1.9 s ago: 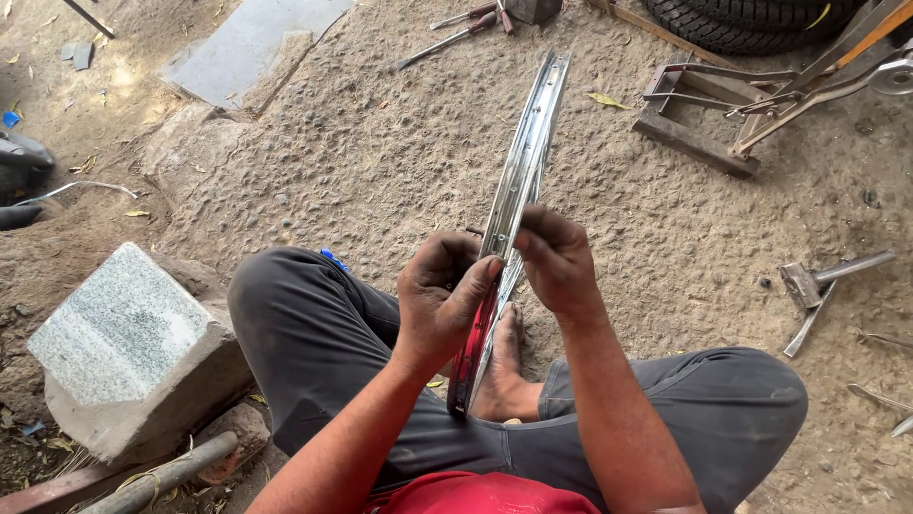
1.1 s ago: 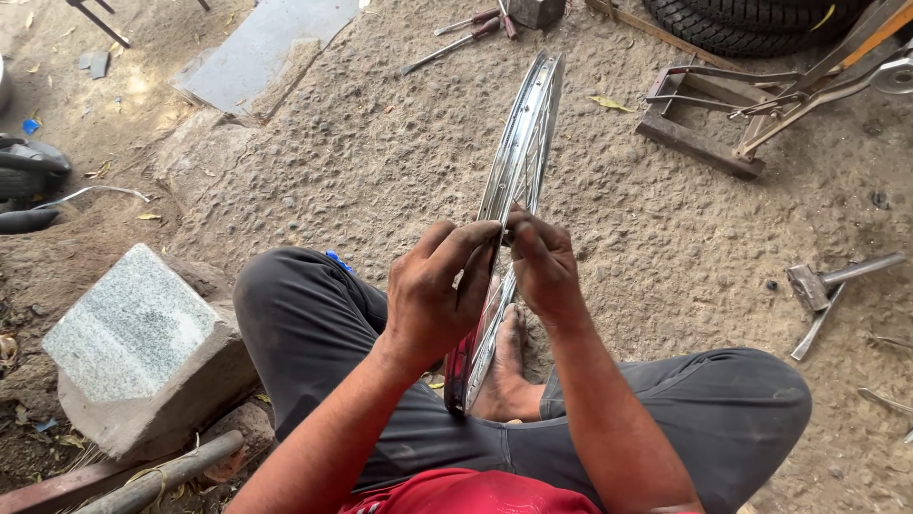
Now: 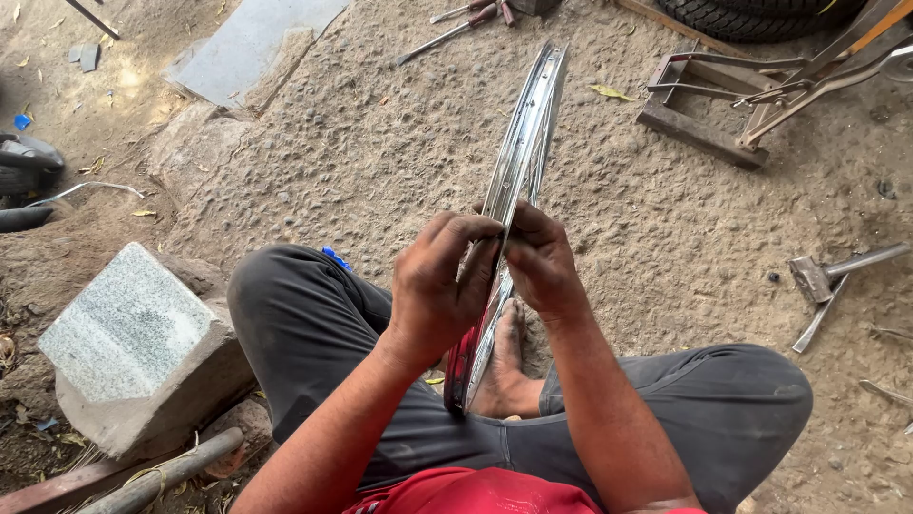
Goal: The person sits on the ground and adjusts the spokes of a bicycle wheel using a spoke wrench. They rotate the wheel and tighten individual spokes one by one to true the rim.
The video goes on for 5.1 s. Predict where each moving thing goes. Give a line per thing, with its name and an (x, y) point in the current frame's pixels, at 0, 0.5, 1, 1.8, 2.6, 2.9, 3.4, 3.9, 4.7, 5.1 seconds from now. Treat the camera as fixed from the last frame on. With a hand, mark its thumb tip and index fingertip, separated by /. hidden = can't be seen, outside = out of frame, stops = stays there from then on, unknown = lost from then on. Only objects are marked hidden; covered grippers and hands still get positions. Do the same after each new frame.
small metal spoke wrench: hidden hidden hidden (500, 234) (505, 232) (506, 227) (508, 219) (514, 211) stops
right hand: (511, 244)/(502, 209) (519, 220)/(509, 210) (514, 220)/(505, 200) (511, 215)/(502, 204) (517, 212)/(503, 203) (503, 214)/(488, 208) (512, 206)/(505, 190) stops

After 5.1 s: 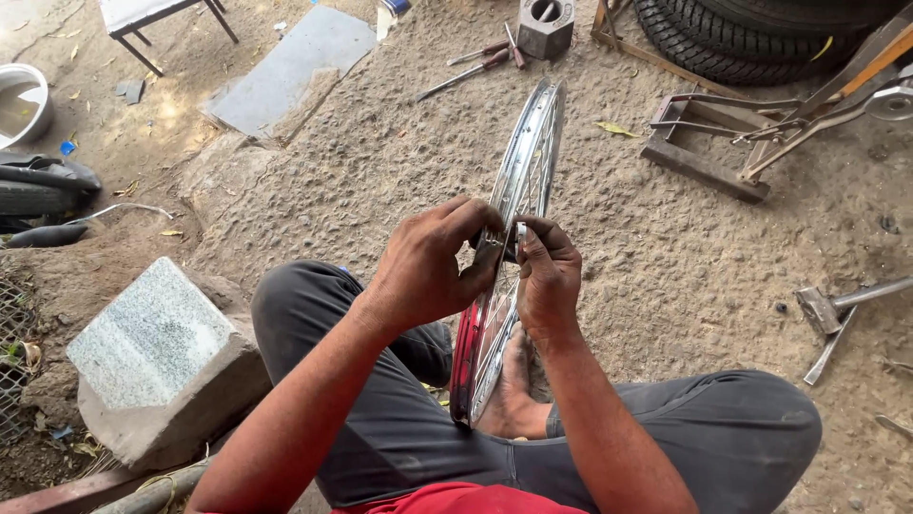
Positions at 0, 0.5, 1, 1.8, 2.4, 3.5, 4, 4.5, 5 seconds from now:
left hand: (493, 249)/(490, 235) (495, 247)/(487, 239) (496, 248)/(489, 238) (492, 254)/(488, 240) (483, 244)/(472, 240) (485, 290)/(468, 268) (490, 292)/(469, 258) (495, 289)/(464, 248) (488, 284)/(459, 244)
right hand: (523, 226)/(520, 213) (523, 225)/(520, 215) (522, 226)/(519, 214) (522, 227)/(519, 215) (521, 226)/(518, 215) (508, 254)/(489, 248) (483, 270)/(485, 254) (480, 262)/(488, 251) (484, 285)/(476, 253)

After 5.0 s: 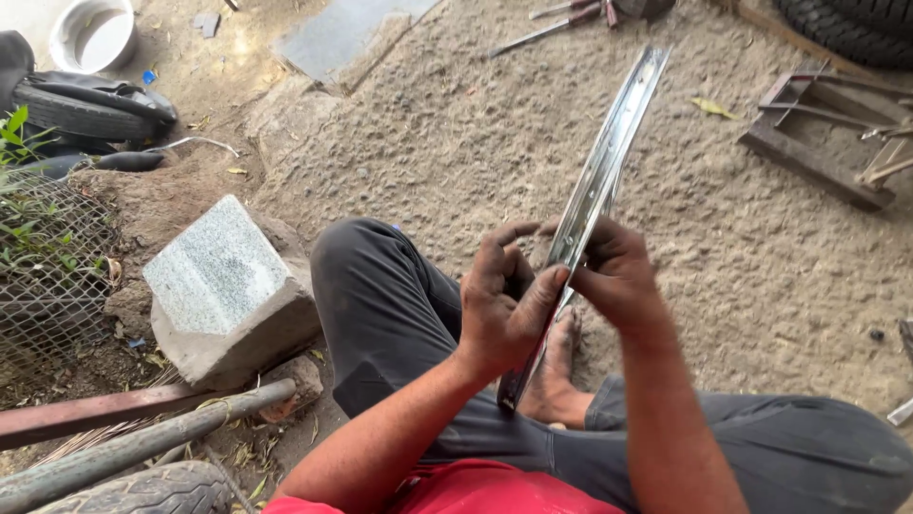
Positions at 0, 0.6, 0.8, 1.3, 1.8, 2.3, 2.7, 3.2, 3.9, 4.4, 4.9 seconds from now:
left hand: (562, 269)/(536, 221) (556, 273)/(529, 227) (560, 277)/(534, 232) (548, 272)/(528, 230) (552, 271)/(532, 232) (548, 268)/(528, 219) (560, 247)/(570, 218) (574, 252)/(580, 230) stops
right hand: (553, 267)/(548, 231) (597, 277)/(592, 253) (552, 238)/(560, 224) (552, 249)/(575, 232) (572, 266)/(583, 242) (559, 262)/(566, 254) (578, 239)/(578, 221) (598, 222)/(585, 211) (597, 244)/(585, 227) (591, 245)/(585, 213) (608, 238)/(590, 237)

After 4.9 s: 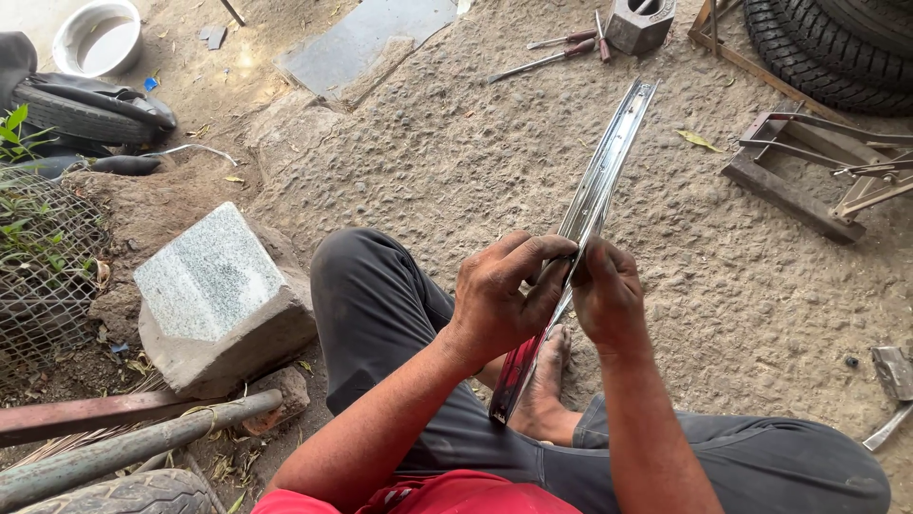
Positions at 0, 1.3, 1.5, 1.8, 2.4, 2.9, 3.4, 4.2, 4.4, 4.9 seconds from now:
right hand: (600, 258)/(584, 256) (582, 261)/(566, 253) (591, 263)/(581, 248) (592, 260)/(583, 244) (602, 247)/(596, 228) (612, 240)/(605, 227) stops

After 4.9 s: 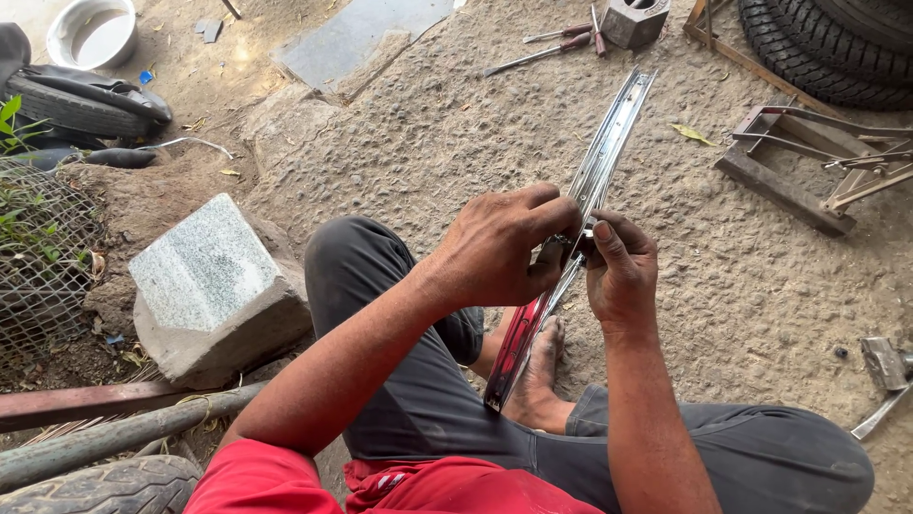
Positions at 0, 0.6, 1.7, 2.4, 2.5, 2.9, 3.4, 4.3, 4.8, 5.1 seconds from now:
small metal spoke wrench: (589, 227) (588, 226) (588, 228) (589, 229) (590, 227) (589, 229) (586, 235) hidden hidden (595, 256)
left hand: (558, 250)/(563, 232) (560, 248)/(558, 233) (557, 248)/(555, 234) (557, 250)/(561, 233) (563, 247)/(558, 234) (563, 250)/(559, 235) (550, 232)/(536, 229) (550, 257)/(535, 280) (551, 262)/(533, 267) (563, 273)/(548, 241)
right hand: (603, 227)/(596, 217) (602, 227)/(595, 216) (601, 227)/(594, 217) (601, 226)/(594, 216) (602, 225)/(595, 215) (599, 226)/(594, 217) (600, 238)/(593, 222) (571, 242)/(561, 225) (563, 244)/(568, 219) (566, 231)/(587, 240)

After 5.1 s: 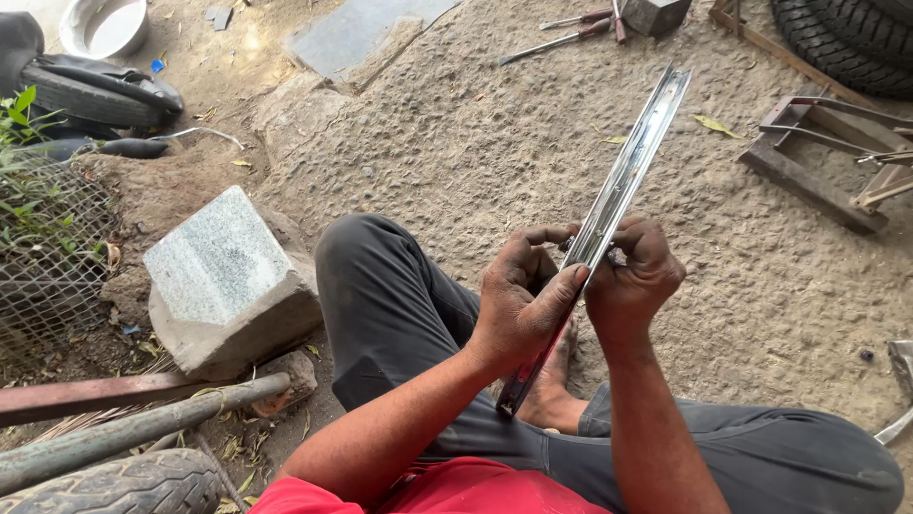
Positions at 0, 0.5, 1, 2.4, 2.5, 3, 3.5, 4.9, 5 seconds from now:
small metal spoke wrench: (615, 256) (608, 247) (602, 239) hidden hidden hidden hidden hidden hidden
left hand: (581, 273)/(566, 240) (575, 278)/(578, 269) (582, 237)/(592, 236) (587, 256)/(569, 227) (586, 254)/(570, 224) (577, 254)/(569, 223) (572, 255)/(559, 233) (570, 257)/(571, 231) (567, 257)/(563, 233)
right hand: (585, 229)/(606, 239) (600, 238)/(610, 234) (594, 245)/(601, 232) (578, 240)/(600, 248) (579, 247)/(599, 245) (594, 235)/(593, 224) (599, 244)/(607, 220) (586, 250)/(586, 224) (595, 238)/(594, 219)

